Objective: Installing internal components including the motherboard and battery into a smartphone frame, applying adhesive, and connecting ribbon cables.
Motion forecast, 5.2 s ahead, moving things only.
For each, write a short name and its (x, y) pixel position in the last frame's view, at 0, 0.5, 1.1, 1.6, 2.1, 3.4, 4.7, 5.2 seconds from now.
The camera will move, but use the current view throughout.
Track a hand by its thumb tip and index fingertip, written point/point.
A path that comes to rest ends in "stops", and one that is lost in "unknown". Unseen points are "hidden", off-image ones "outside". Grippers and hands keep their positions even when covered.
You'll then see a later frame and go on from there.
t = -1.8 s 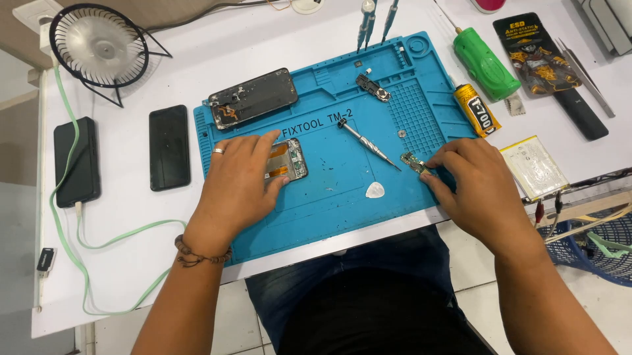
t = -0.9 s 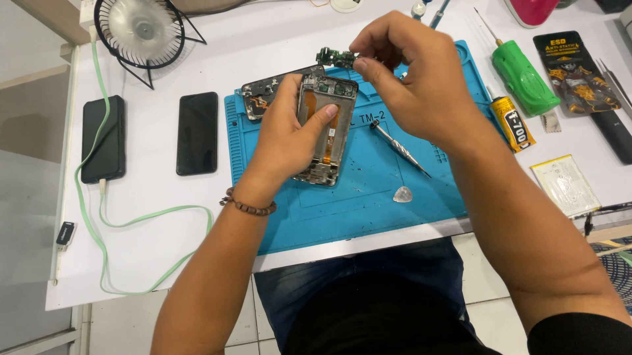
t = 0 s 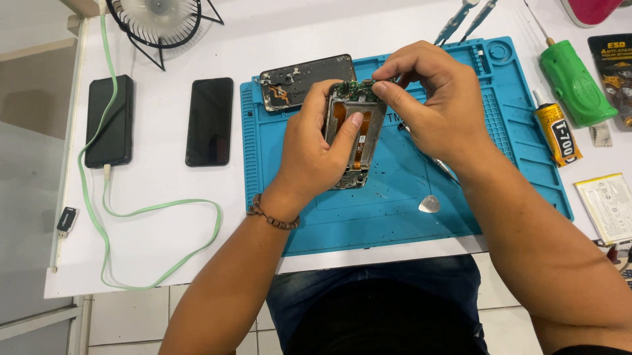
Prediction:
small green circuit board: (359, 90) (355, 93) (356, 99) stops
left hand: (357, 115)/(350, 90) (352, 116)/(352, 87) (335, 101)/(346, 108) (335, 102)/(347, 106) (335, 100)/(353, 96) (335, 101)/(353, 102) (334, 110)/(353, 106) (326, 108)/(353, 102)
right hand: (379, 83)/(378, 79) (372, 87)/(373, 86) (365, 94)/(369, 91) (367, 96)/(363, 91) (365, 95)/(370, 92) (368, 97)/(372, 98) (366, 97)/(366, 96) (365, 97)/(365, 96)

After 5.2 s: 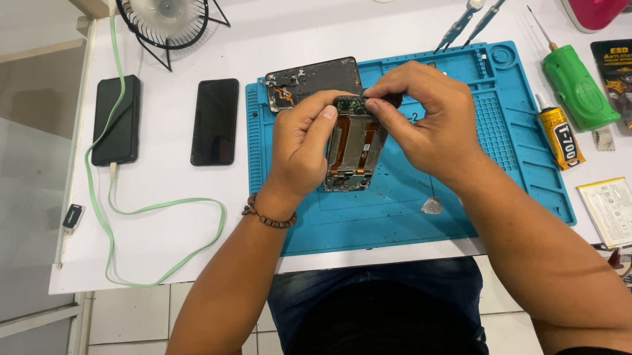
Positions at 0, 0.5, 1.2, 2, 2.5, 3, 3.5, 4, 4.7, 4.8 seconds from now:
open smartphone frame with orange ribbon cables: (354, 143) (355, 142) (356, 142) (356, 143) (355, 144) (356, 144) (364, 136) (365, 137) stops
left hand: (331, 109)/(358, 103) (343, 113)/(359, 108) (334, 112)/(362, 95) (343, 113)/(364, 94) (341, 112)/(365, 103) (339, 114)/(348, 117) (341, 111)/(359, 93) (351, 115)/(360, 92) (355, 122)/(360, 98) (355, 124)/(359, 99)
right hand: (370, 98)/(370, 97) (371, 96)/(370, 97) (373, 95)/(372, 94) (363, 108)/(363, 105) (363, 106)/(363, 110) (366, 110)/(367, 92) (368, 108)/(371, 83) (367, 106)/(370, 92) (371, 110)/(372, 95) (371, 111)/(372, 96)

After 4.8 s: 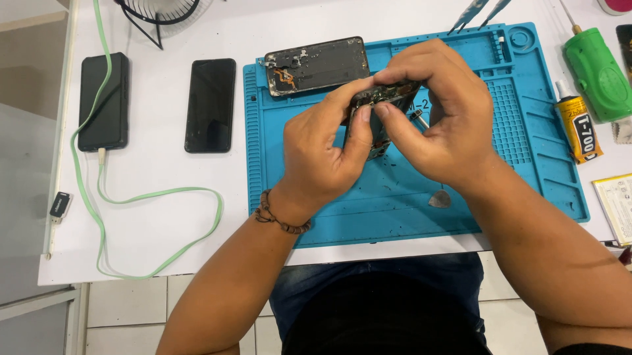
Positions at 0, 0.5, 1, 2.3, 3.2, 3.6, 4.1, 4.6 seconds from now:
left hand: (363, 111)/(368, 83) (366, 112)/(371, 87) (363, 113)/(373, 90) (358, 111)/(369, 80) (350, 115)/(370, 76) (353, 111)/(371, 75) (356, 108)/(373, 74) (351, 107)/(368, 91)
right hand: (382, 97)/(384, 80) (377, 100)/(380, 89) (377, 104)/(380, 90) (382, 94)/(379, 98) (380, 101)/(383, 101) (380, 101)/(380, 99) (381, 96)/(384, 99) (372, 96)/(373, 100)

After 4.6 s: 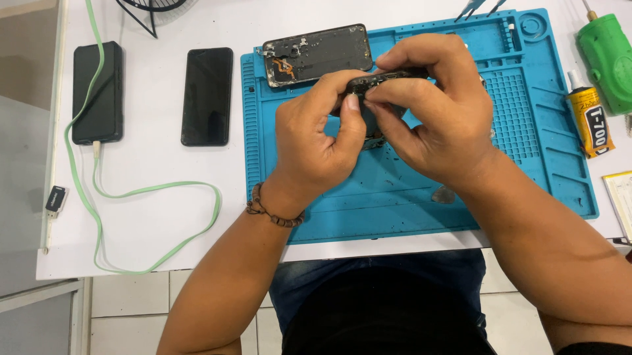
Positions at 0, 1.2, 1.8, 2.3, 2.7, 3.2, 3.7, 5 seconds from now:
left hand: (351, 98)/(370, 81) (357, 96)/(371, 80) (361, 101)/(375, 84) (362, 103)/(378, 84) (364, 102)/(378, 89) (363, 103)/(372, 90) (364, 101)/(370, 92) (360, 98)/(368, 81)
right hand: (373, 87)/(374, 91) (378, 89)/(393, 77) (381, 87)/(394, 80) (383, 86)/(397, 79) (384, 88)/(404, 72) (383, 90)/(404, 64) (381, 92)/(403, 68) (377, 91)/(402, 73)

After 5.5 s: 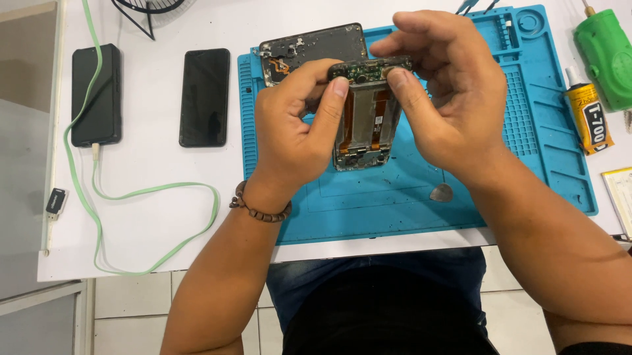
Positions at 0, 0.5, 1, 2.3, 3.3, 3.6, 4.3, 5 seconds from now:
open smartphone frame with orange ribbon cables: (366, 116) (363, 128) (371, 98) (390, 101) (377, 125) (385, 114) (412, 80) (417, 71)
small green circuit board: (366, 73) (366, 76) (394, 36) (405, 34) (380, 65) (395, 47) (435, 10) (447, 2)
left hand: (340, 82)/(355, 78) (338, 76)/(349, 87) (334, 67)/(360, 65) (359, 93)/(363, 94) (345, 76)/(357, 98) (361, 85)/(355, 120) (372, 107)/(373, 130) (370, 107)/(371, 131)
right hand: (398, 68)/(401, 24) (385, 72)/(379, 62) (413, 37)/(403, 25) (427, 30)/(415, 21) (400, 56)/(387, 48) (415, 41)/(403, 34) (456, 7)/(450, 16) outside/(470, 8)

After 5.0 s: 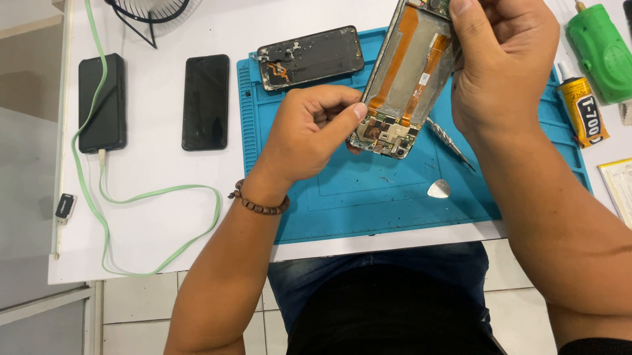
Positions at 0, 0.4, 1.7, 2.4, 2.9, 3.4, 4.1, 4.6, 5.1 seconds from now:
open smartphone frame with orange ribbon cables: (408, 71) (391, 69) (346, 180) (348, 174) stops
small green circuit board: (434, 4) (431, 2) (396, 175) stops
left hand: (362, 107)/(365, 130) (343, 92)/(360, 101) (326, 209)/(317, 155) (321, 213)/(304, 168) (324, 219)/(312, 190) (323, 219)/(311, 192) (320, 219)/(307, 191) (323, 220)/(311, 193) (324, 222)/(314, 194)
right hand: outside/(456, 9) (450, 6)/(445, 13) (376, 211)/(392, 150) unknown

